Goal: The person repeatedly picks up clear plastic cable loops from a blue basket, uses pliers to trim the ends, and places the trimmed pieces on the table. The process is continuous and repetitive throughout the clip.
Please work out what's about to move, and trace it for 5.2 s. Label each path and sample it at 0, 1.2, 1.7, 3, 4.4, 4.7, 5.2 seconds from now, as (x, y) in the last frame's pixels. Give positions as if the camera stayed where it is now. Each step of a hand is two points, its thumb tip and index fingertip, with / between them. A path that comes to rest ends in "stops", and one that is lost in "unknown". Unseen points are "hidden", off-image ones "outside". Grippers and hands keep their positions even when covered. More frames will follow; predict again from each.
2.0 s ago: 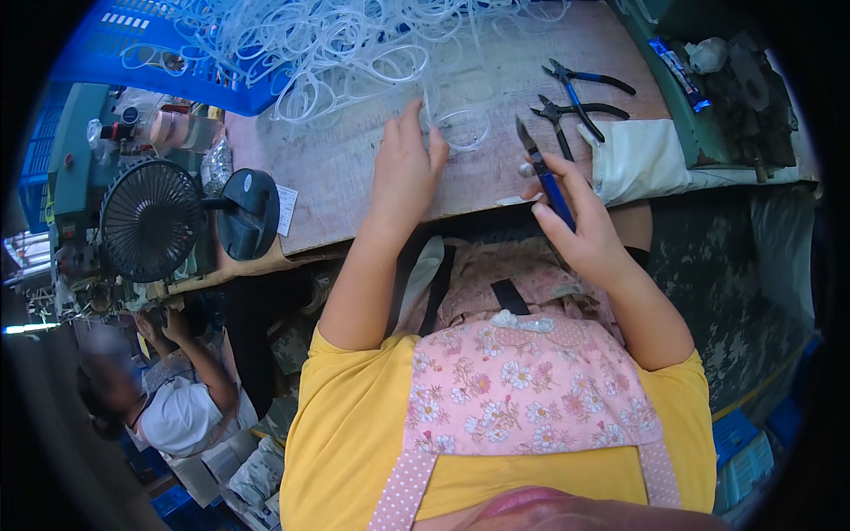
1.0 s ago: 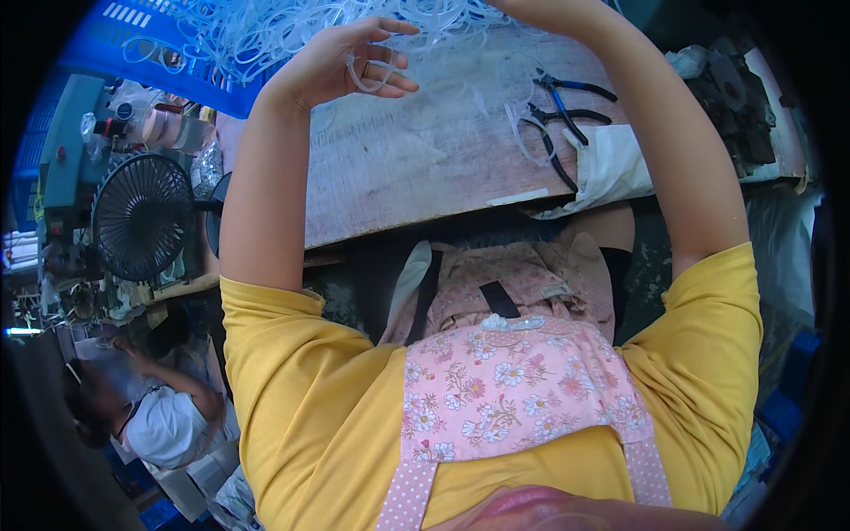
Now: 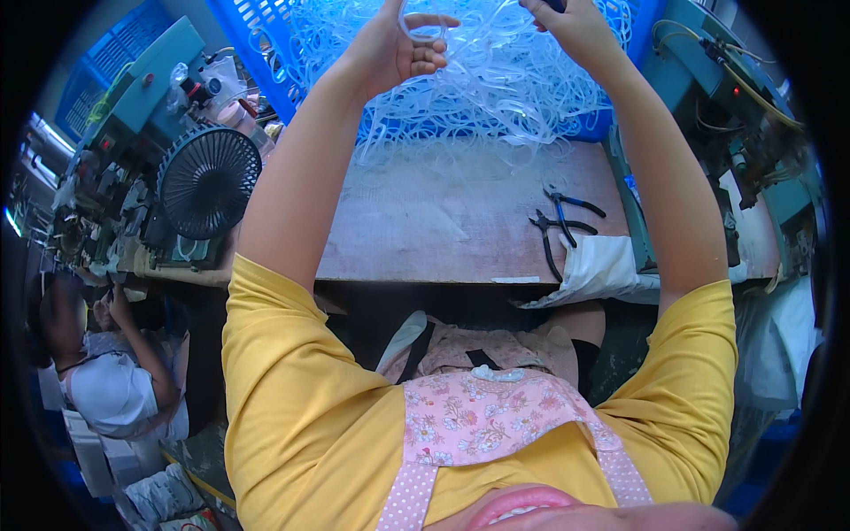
dark blue-handled cutters: (552, 4) (566, 246) (521, 195) (550, 184) (518, 273) (492, 275) (471, 292)
clear plastic loop piece: (422, 24) (495, 274) hidden hidden hidden hidden hidden
tangle of clear plastic loops: hidden (509, 243) (475, 201) (464, 189) (468, 217) stops
clear plastic double-loop frame: hidden hidden hidden hidden (402, 198) (418, 232) (414, 232)
left hand: outside/(469, 25) (493, 259)/(496, 244) (463, 170)/(451, 171) (423, 193)/(383, 167) (398, 232)/(388, 200) (396, 224)/(405, 193) (394, 227)/(394, 190)
right hand: (522, 3)/outside (549, 250)/(551, 235) (510, 203)/(509, 188) (516, 175)/(522, 166) (514, 297)/(508, 264) (486, 322)/(492, 250) (491, 323)/(468, 277)

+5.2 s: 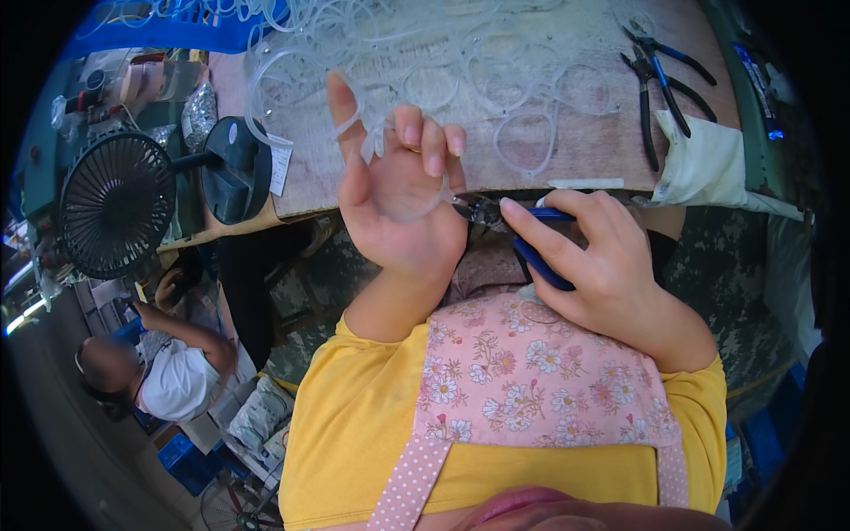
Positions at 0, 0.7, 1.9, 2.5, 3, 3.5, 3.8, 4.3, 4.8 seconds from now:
dark blue-handled cutters: (515, 223) (521, 215) (538, 230) (577, 206) (526, 248) (523, 244) (552, 216) (529, 244) (748, 158)
clear plastic double-loop frame: (388, 149) (418, 132) (488, 135) (425, 157) (418, 172) (432, 170) (461, 174) (460, 172) (551, 234)
left hand: (340, 162)/(331, 81) (365, 129)/(395, 46) (427, 104)/(518, 66) (372, 130)/(391, 68) (346, 142)/(363, 63) (377, 129)/(416, 60) (419, 107)/(487, 63) (425, 108)/(485, 66) (541, 249)/(571, 211)
right hand: (549, 265)/(507, 209) (575, 244)/(520, 209) (578, 259)/(533, 212) (581, 272)/(562, 168) (560, 281)/(523, 235) (569, 268)/(519, 233) (574, 251)/(546, 192) (571, 268)/(523, 233) (711, 157)/(736, 119)

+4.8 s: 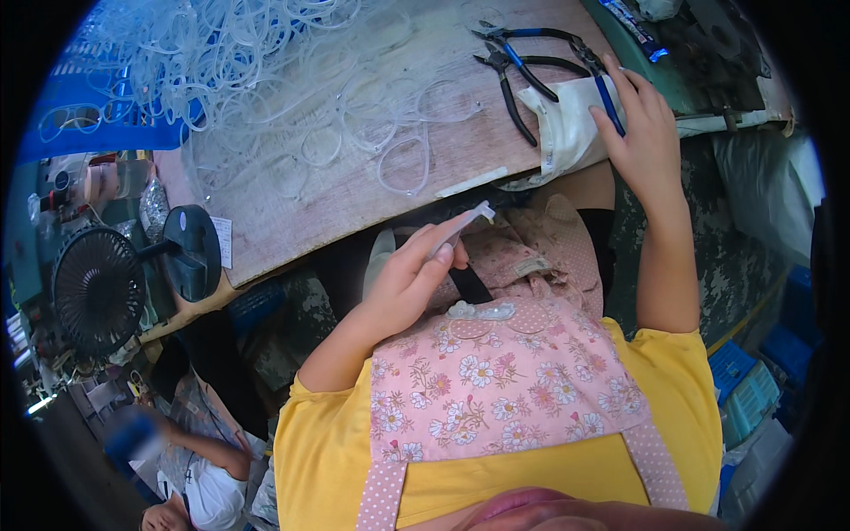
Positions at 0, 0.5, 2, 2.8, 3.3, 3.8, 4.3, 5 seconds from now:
blue-and-black-handled cutters: (515, 46) (515, 46) (416, 289) (423, 283) (502, 210) (519, 207) (451, 229) (418, 269)
clear plastic double-loop frame: (452, 236) (378, 230) (316, 238) (354, 216) hidden hidden hidden hidden
clear plastic double-loop frame: hidden hidden hidden hidden hidden (393, 105) (351, 179) (295, 216)
left hand: (445, 251)/(466, 210) (331, 201)/(359, 149) (254, 228)/(261, 153) (297, 190)/(340, 131) (382, 120)/(391, 100) (388, 103)/(380, 96) (338, 172)/(327, 109) (260, 252)/(256, 171)
right hand: (595, 108)/(605, 60) (529, 88)/(533, 23) (492, 284)/(427, 271) (498, 281)/(442, 260) (555, 251)/(471, 187) (570, 249)/(475, 196) (485, 288)/(448, 194) (473, 287)/(416, 251)

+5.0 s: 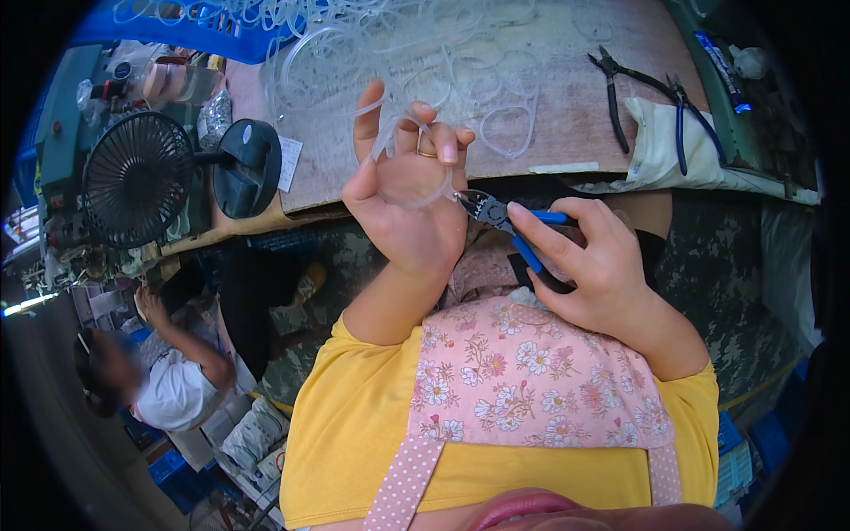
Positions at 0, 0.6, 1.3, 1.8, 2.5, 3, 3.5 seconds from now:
blue-and-black-handled cutters: (521, 227) (519, 232) (524, 222) (536, 228) (533, 233) (518, 236) (546, 231)
clear plastic double-loop frame: (398, 143) (400, 150) (420, 137) (453, 129) (418, 155) (421, 157) (466, 152)
left hand: (351, 167)/(367, 88) (344, 174)/(369, 88) (363, 145)/(415, 71) (384, 120)/(457, 66) (355, 121)/(406, 53) (354, 126)/(413, 55) (422, 96)/(510, 66)
right hand: (544, 268)/(511, 213) (553, 271)/(514, 221) (570, 247)/(516, 216) (568, 269)/(528, 214) (556, 277)/(521, 214) (559, 269)/(510, 229) (573, 267)/(534, 210)

